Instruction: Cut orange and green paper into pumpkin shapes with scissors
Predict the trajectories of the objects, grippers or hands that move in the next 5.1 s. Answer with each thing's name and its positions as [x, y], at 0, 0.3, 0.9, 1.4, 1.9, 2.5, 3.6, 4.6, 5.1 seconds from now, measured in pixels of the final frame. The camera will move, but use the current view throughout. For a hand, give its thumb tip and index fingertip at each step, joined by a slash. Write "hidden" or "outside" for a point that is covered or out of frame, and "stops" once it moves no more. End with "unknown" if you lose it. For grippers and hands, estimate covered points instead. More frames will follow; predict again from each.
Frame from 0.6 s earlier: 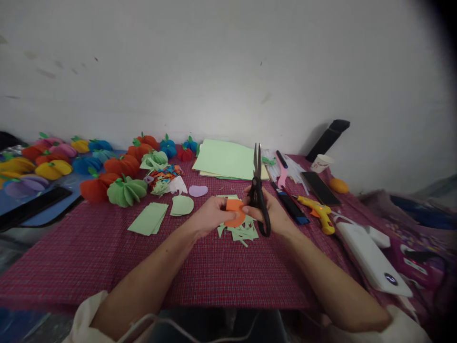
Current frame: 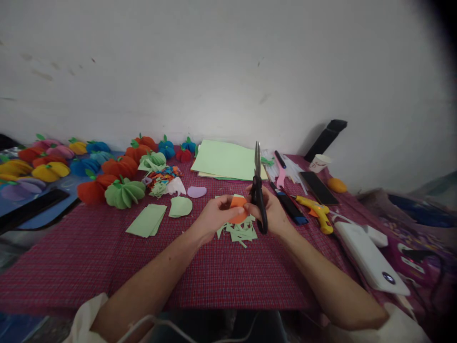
black-handled scissors: [258, 189] [257, 189] [255, 189] [256, 197] [243, 210] [242, 209] [245, 208] [255, 188] [256, 188]
orange paper template: [239, 210] [237, 211] [234, 214] [223, 209] [214, 203] [216, 205] [218, 207] [219, 198] [233, 206]
left hand: [244, 211]/[245, 204] [242, 205]/[242, 202] [239, 205]/[239, 206] [231, 202]/[226, 204] [221, 197]/[217, 198] [223, 199]/[219, 199] [225, 202]/[222, 202] [223, 191]/[220, 190] [238, 202]/[239, 199]
right hand: [243, 208]/[248, 193] [242, 208]/[248, 192] [241, 209]/[246, 192] [256, 216]/[245, 203] [248, 226]/[235, 217] [246, 226]/[236, 218] [250, 227]/[240, 219] [242, 204]/[243, 192] [241, 206]/[246, 193]

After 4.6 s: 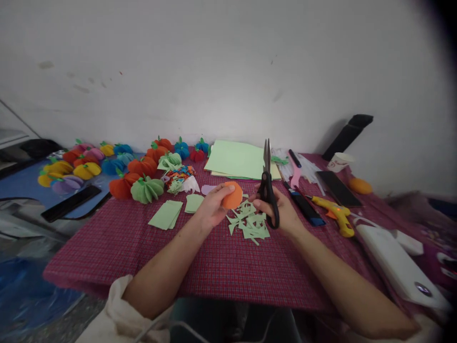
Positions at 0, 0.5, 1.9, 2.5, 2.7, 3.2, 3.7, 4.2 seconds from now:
black-handled scissors: [268, 186] [268, 186] [243, 204] [264, 188] [270, 186] stops
orange paper template: [231, 195] [245, 203] [220, 188] [241, 201] [248, 199] [253, 196] [251, 198] [247, 192]
left hand: [236, 188]/[233, 188] [251, 199]/[251, 196] [224, 183]/[221, 180] [244, 198]/[244, 195] [250, 201]/[251, 196] [245, 196]/[250, 195] [246, 198]/[248, 199] [241, 191]/[245, 192]
right hand: [254, 201]/[256, 190] [253, 202]/[258, 190] [241, 218]/[237, 212] [248, 207]/[254, 191] [253, 203]/[258, 190] stops

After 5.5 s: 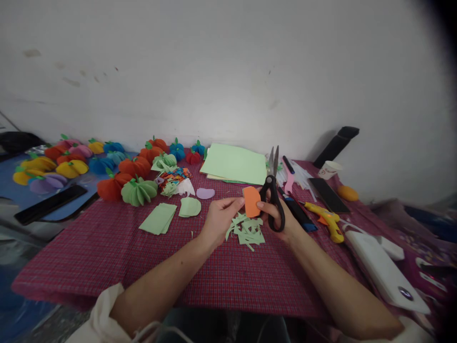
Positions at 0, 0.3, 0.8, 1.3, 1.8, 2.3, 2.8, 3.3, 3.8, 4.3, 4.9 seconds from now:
black-handled scissors: [272, 189] [266, 191] [260, 196] [245, 208] [244, 208] [243, 208] [243, 207] [242, 207] [244, 207] stops
orange paper template: [251, 201] [246, 206] [242, 211] [220, 192] [221, 193] stops
left hand: [243, 200]/[249, 199] [247, 203]/[250, 203] [250, 207]/[250, 206] [224, 186]/[222, 184] [226, 188]/[224, 186] [226, 188]/[224, 186] [225, 188]/[224, 186] [225, 187]/[224, 186] [225, 188]/[224, 186] [225, 188]/[223, 186] [229, 190]/[226, 189]
right hand: [258, 203]/[256, 193] [252, 211]/[255, 196] [249, 215]/[253, 198] [246, 226]/[237, 214] [243, 224]/[236, 216] [243, 222]/[236, 216] [242, 223]/[237, 218] [241, 222]/[237, 217] [243, 222]/[237, 217] [244, 223]/[238, 218] [247, 223]/[242, 219]

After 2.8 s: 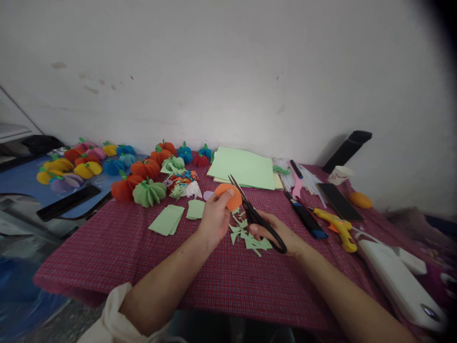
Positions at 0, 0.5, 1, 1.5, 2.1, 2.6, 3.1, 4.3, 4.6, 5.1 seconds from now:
black-handled scissors: [251, 212] [250, 211] [252, 212] [252, 211] [255, 210] [254, 210] [253, 211] [254, 211] [255, 210] [268, 195]
left hand: [234, 191]/[233, 190] [234, 191]/[232, 190] [234, 191]/[232, 190] [233, 191]/[232, 190] [237, 194]/[235, 193] [236, 193]/[234, 193] [237, 193]/[234, 192] [237, 193]/[234, 193] [237, 193]/[235, 192] [242, 201]/[242, 201]
right hand: [251, 227]/[245, 222] [250, 227]/[245, 221] [251, 227]/[245, 221] [252, 227]/[245, 222] [256, 227]/[250, 223] [254, 228]/[252, 225] [254, 229]/[253, 227] [255, 229]/[249, 224] [257, 226]/[251, 222] [264, 210]/[264, 205]

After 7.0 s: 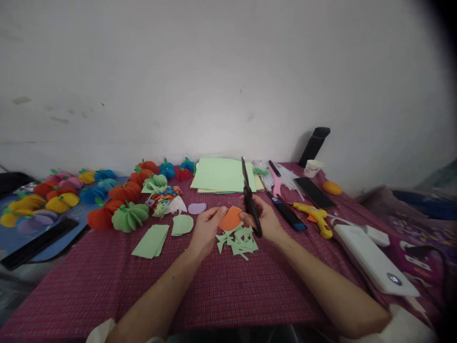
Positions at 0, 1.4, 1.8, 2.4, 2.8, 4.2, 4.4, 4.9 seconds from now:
black-handled scissors: [249, 198] [241, 200] [239, 201] [243, 199] [242, 202] [247, 215] [247, 210] [257, 221]
orange paper template: [231, 219] [232, 222] [231, 217] [234, 214] [234, 218] [215, 215] [200, 206] [225, 225]
rounded green paper piece: hidden hidden hidden [186, 216] [186, 223] stops
left hand: [226, 209]/[231, 212] [229, 220]/[231, 220] [228, 217]/[228, 217] [178, 209]/[177, 211] [178, 219]/[176, 219] [213, 213]/[215, 218] [199, 207]/[201, 207] [224, 225]/[223, 225]
right hand: [239, 217]/[242, 201] [239, 217]/[240, 198] [239, 218]/[238, 203] [241, 215]/[240, 202] [241, 217]/[239, 205] [250, 220]/[247, 210] [251, 218]/[247, 209] [242, 214]/[239, 206]

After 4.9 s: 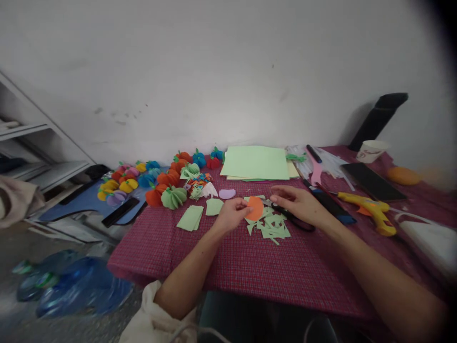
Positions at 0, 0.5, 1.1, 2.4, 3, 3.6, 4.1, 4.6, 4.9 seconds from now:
orange paper template: [254, 209] [258, 214] [258, 220] [258, 222] [258, 223] [261, 215] [257, 220] [255, 225] [256, 226]
green paper rectangle: [190, 217] [190, 217] [190, 217] [190, 217] [196, 219] [201, 210] [279, 202] [280, 205] [277, 206]
left hand: [254, 209]/[252, 209] [193, 212]/[189, 207] [193, 220]/[186, 216] [192, 220]/[184, 218] [188, 220]/[186, 215] [184, 215]/[183, 212] [248, 209]/[246, 202] [246, 218]/[247, 204] [247, 218]/[248, 204]
right hand: [272, 199]/[269, 192] [261, 208]/[263, 212] [259, 214]/[257, 215] [260, 216]/[258, 217] [261, 217]/[258, 217] [263, 208]/[259, 212] [260, 206]/[260, 215] [258, 213]/[252, 218] [257, 213]/[253, 219]

